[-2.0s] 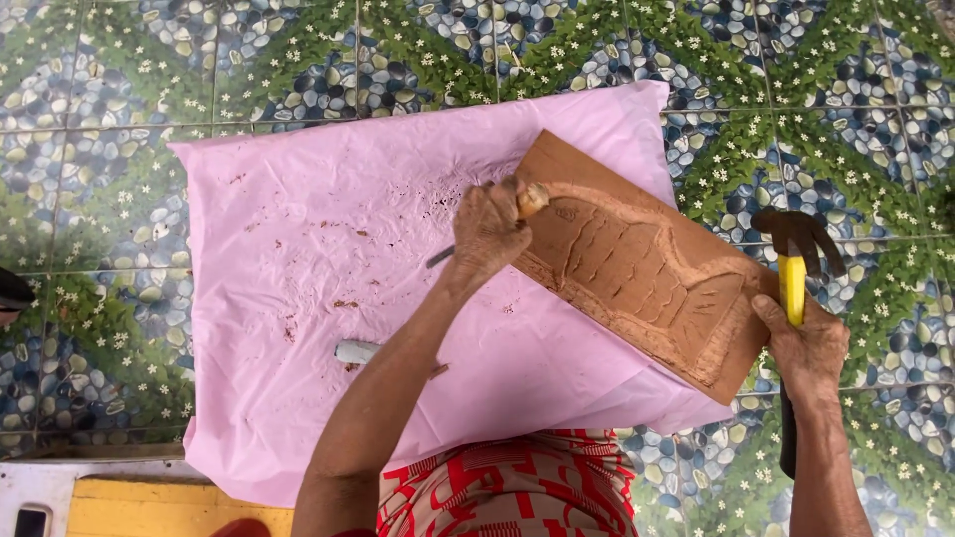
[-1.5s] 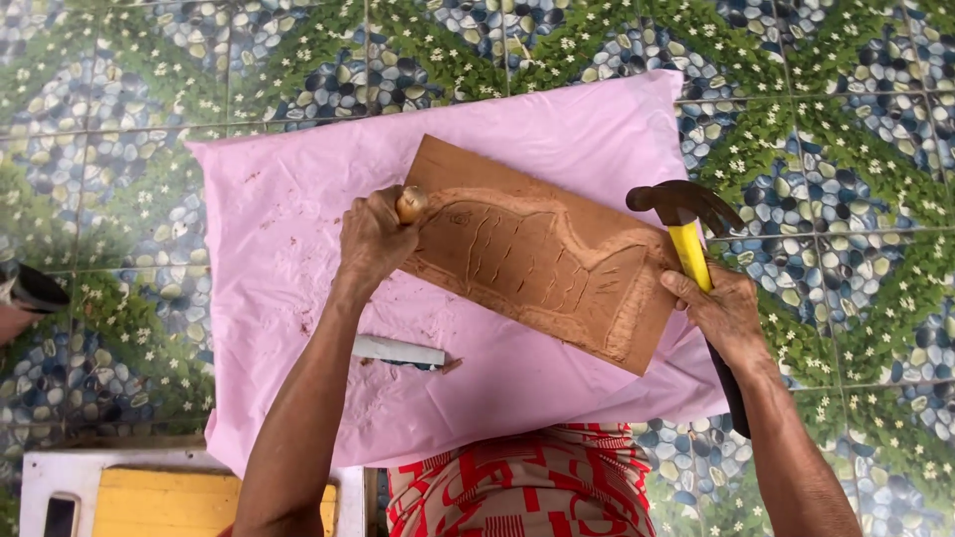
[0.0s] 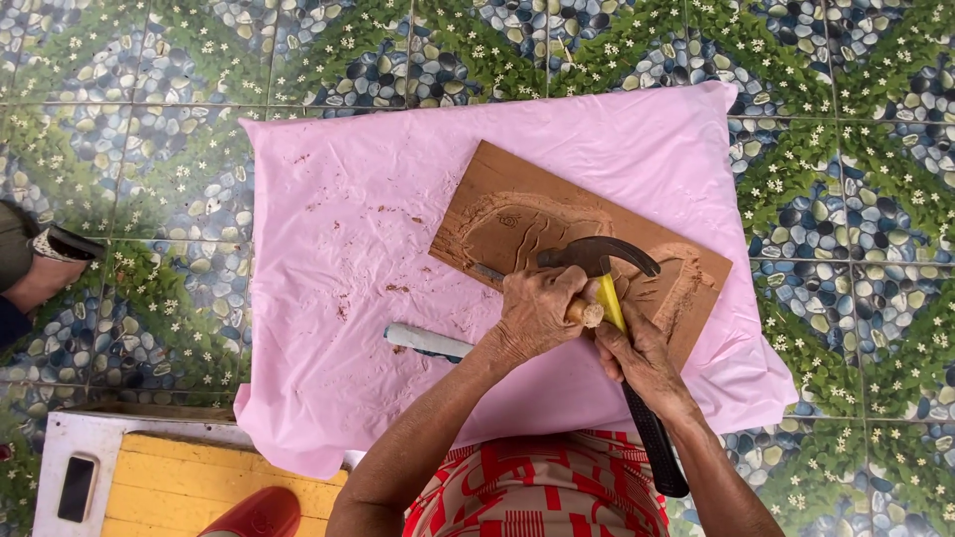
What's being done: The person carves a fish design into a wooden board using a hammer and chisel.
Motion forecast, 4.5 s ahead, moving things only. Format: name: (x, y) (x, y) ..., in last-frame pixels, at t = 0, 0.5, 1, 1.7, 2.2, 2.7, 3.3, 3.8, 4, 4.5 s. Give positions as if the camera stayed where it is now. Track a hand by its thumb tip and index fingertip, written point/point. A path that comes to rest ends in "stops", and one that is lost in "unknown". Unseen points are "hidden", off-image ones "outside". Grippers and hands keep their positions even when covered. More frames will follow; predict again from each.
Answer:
claw hammer with yellow and black handle: (615, 316) (614, 314) (613, 312) (655, 335) (690, 435) (704, 426) (692, 414) (677, 402) (696, 412) (784, 347)
wooden-handled chisel: (543, 297) (570, 326) (565, 322) (559, 326) (560, 314) (563, 312) (557, 307) (550, 302) (558, 305) (466, 262)
left hand: (586, 290)/(574, 295) (613, 328)/(597, 331) (604, 332)/(586, 337) (594, 346)/(577, 342) (604, 322)/(588, 329) (600, 327)/(594, 321) (594, 323)/(591, 316) (607, 310)/(591, 308) (617, 311)/(584, 316) (512, 254)/(504, 248)
right hand: (603, 324)/(602, 333) (612, 320)/(599, 314) (613, 325)/(600, 306) (639, 347)/(635, 341) (669, 437)/(687, 415) (678, 435)/(689, 408) (670, 428)/(703, 398) (655, 423)/(672, 389) (666, 421)/(671, 404) (752, 348)/(752, 358)

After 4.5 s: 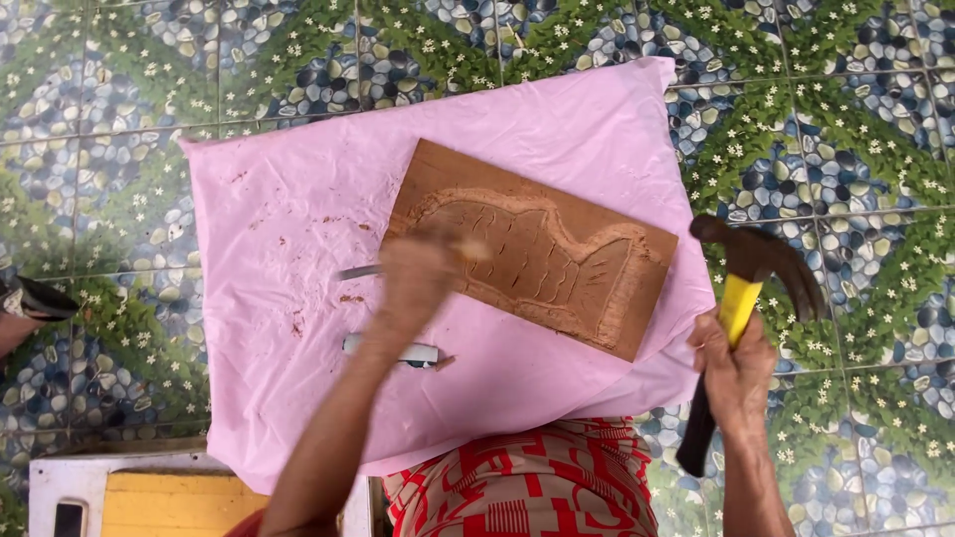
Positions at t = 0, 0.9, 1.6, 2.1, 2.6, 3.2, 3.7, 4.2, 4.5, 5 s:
claw hammer with yellow and black handle: (734, 310) (764, 332) (696, 342) (631, 324) (631, 324) (645, 323) (689, 375) (726, 379) (691, 366) (634, 308)
wooden-handled chisel: (415, 261) (241, 226) (485, 284) (568, 302) (559, 297) (559, 290) stops
small table covered in pink cloth: (452, 268) (485, 264) (499, 261) stops
left hand: (460, 248)/(451, 243) (276, 233)/(260, 220) (521, 278)/(519, 272) (613, 311)/(601, 307) (599, 294)/(592, 297) (611, 285)/(585, 294) (605, 262)/(579, 280) (599, 262)/(580, 281) (599, 269)/(583, 279) (591, 280)/(577, 288)
right hand: (705, 315)/(706, 325) (743, 329)/(746, 323) (687, 345)/(674, 342) (625, 324)/(614, 327) (623, 328)/(612, 327) (638, 334)/(629, 335) (669, 387)/(680, 364) (700, 383)/(692, 372) (670, 375)/(667, 368) (624, 308)/(621, 310)

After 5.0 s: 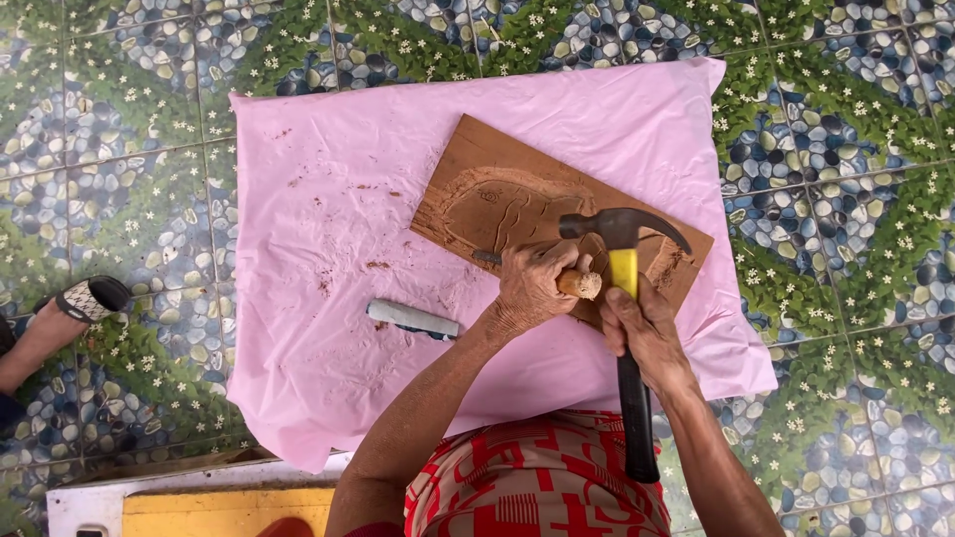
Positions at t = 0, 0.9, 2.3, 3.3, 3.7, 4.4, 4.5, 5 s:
claw hammer with yellow and black handle: (624, 289) (607, 280) (606, 279) (600, 277) (574, 205) (507, 182) (505, 188) (514, 162)
wooden-handled chisel: (543, 273) (428, 161) (404, 176) (426, 182) (448, 186) (437, 191) (436, 194) (423, 177)
left hand: (577, 264)/(564, 274) (471, 144)/(453, 147) (439, 152)/(431, 169) (465, 163)/(454, 171) (477, 169)/(456, 168) (463, 182)/(449, 173) (468, 183)/(456, 178) (458, 152)/(444, 178)
right hand: (614, 290)/(611, 293) (593, 276)/(585, 276) (593, 277)/(585, 278) (587, 275)/(581, 274) (565, 237)/(574, 220) (517, 214)/(519, 188) (510, 210)/(515, 190) (510, 203)/(512, 167)

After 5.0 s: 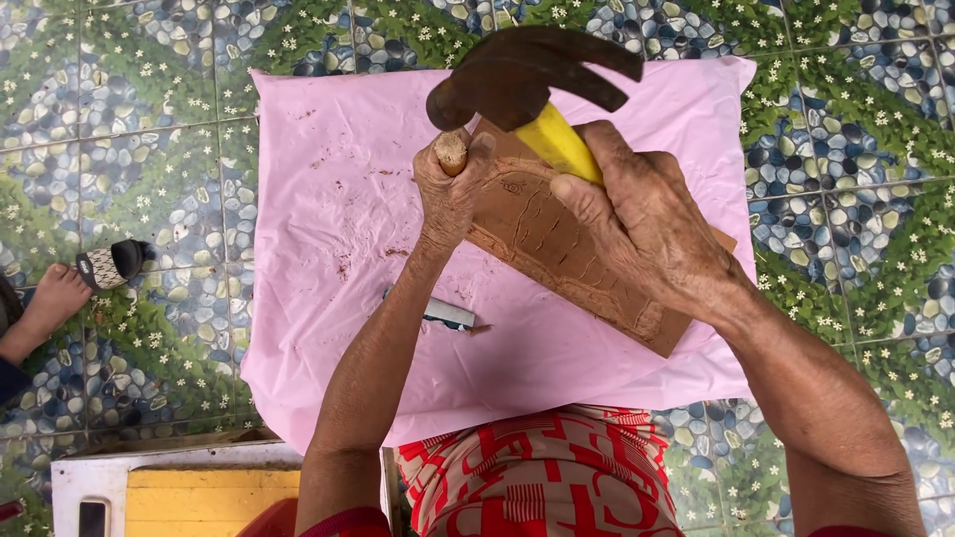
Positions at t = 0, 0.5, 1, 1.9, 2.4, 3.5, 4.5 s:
claw hammer with yellow and black handle: (560, 145) (544, 143) (615, 202) (582, 152) (575, 141) (606, 125) (620, 172)
wooden-handled chisel: (451, 161) (458, 162) (462, 164) (467, 165) (464, 172) (451, 166) (466, 177)
left hand: (487, 137)/(472, 163) (486, 148)/(479, 165) (481, 137)/(472, 164) (473, 129)/(465, 158) (482, 140)/(469, 167) (482, 138)/(464, 169) (495, 154)/(476, 158)
right hand: (555, 185)/(554, 150) (548, 182)/(558, 175) (616, 217)/(601, 221) (588, 187)/(577, 183) (578, 172)/(575, 168) (605, 169)/(603, 158) (638, 211)/(610, 195)

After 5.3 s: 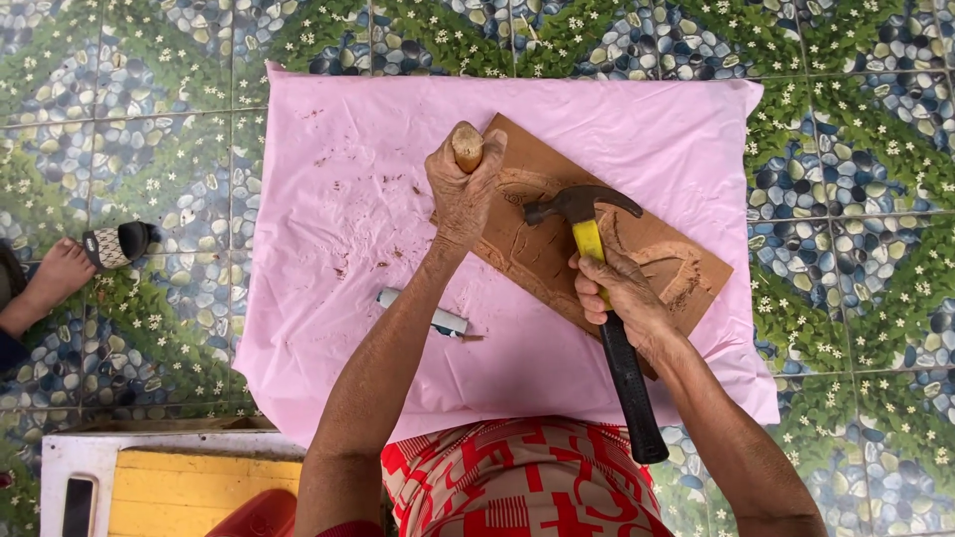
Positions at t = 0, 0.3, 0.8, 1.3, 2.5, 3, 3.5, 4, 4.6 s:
claw hammer with yellow and black handle: (591, 260) (592, 260) (592, 260) (594, 259) (672, 218) (689, 222) (669, 240) (646, 238) (691, 238)
wooden-handled chisel: (466, 157) (460, 153) (469, 161) (505, 174) (524, 203) stops
left hand: (506, 137)/(483, 152) (499, 135)/(476, 144) (503, 148)/(485, 151) (534, 153)/(519, 162) (586, 185)/(557, 176) (583, 173)/(552, 180) (576, 185)/(553, 192) stops
right hand: (585, 257)/(580, 264) (585, 258)/(575, 264) (578, 257)/(578, 262) (583, 255)/(581, 259) (651, 232)/(640, 234) (664, 242)/(659, 242) (650, 255)/(637, 257) (634, 258)/(623, 256) (671, 257)/(653, 256)

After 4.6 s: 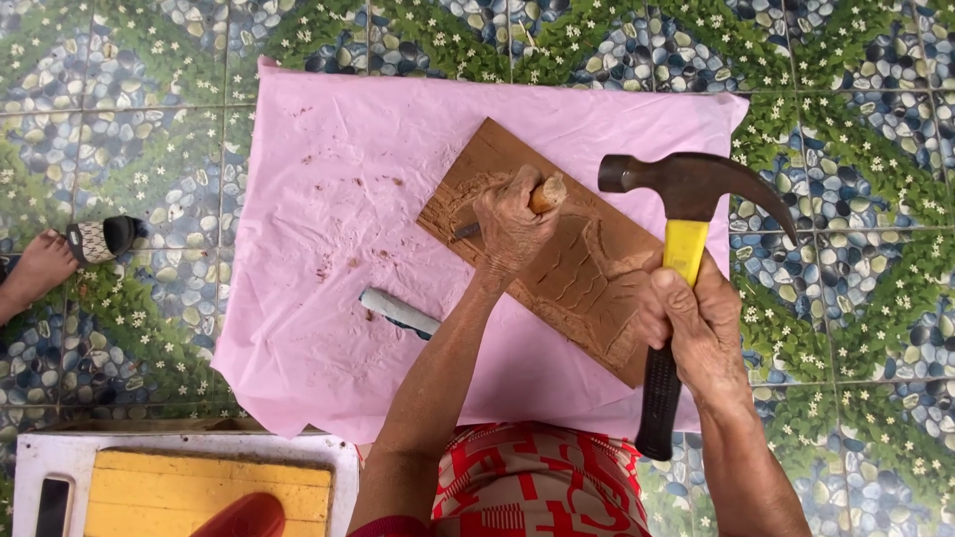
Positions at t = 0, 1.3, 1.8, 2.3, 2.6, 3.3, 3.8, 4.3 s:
claw hammer with yellow and black handle: (683, 251) (590, 294) (583, 297) (586, 301) (663, 286) (640, 282) (634, 293) (606, 284)
wooden-handled chisel: (515, 210) (509, 212) (506, 215) (506, 212) (506, 212) (502, 213) (500, 211) (488, 208)
left hand: (570, 202)/(547, 198) (552, 186)/(534, 197) (551, 187)/(531, 200) (556, 181)/(527, 202) (555, 183)/(528, 200) (548, 178)/(521, 205) (540, 176)/(519, 197) (529, 182)/(513, 192)
right hand: (664, 269)/(646, 268) (583, 295)/(569, 296) (578, 295)/(558, 293) (588, 354)/(576, 353) (624, 338)/(616, 330) (606, 334)/(603, 327) (599, 339)/(598, 335) (586, 338)/(585, 330)

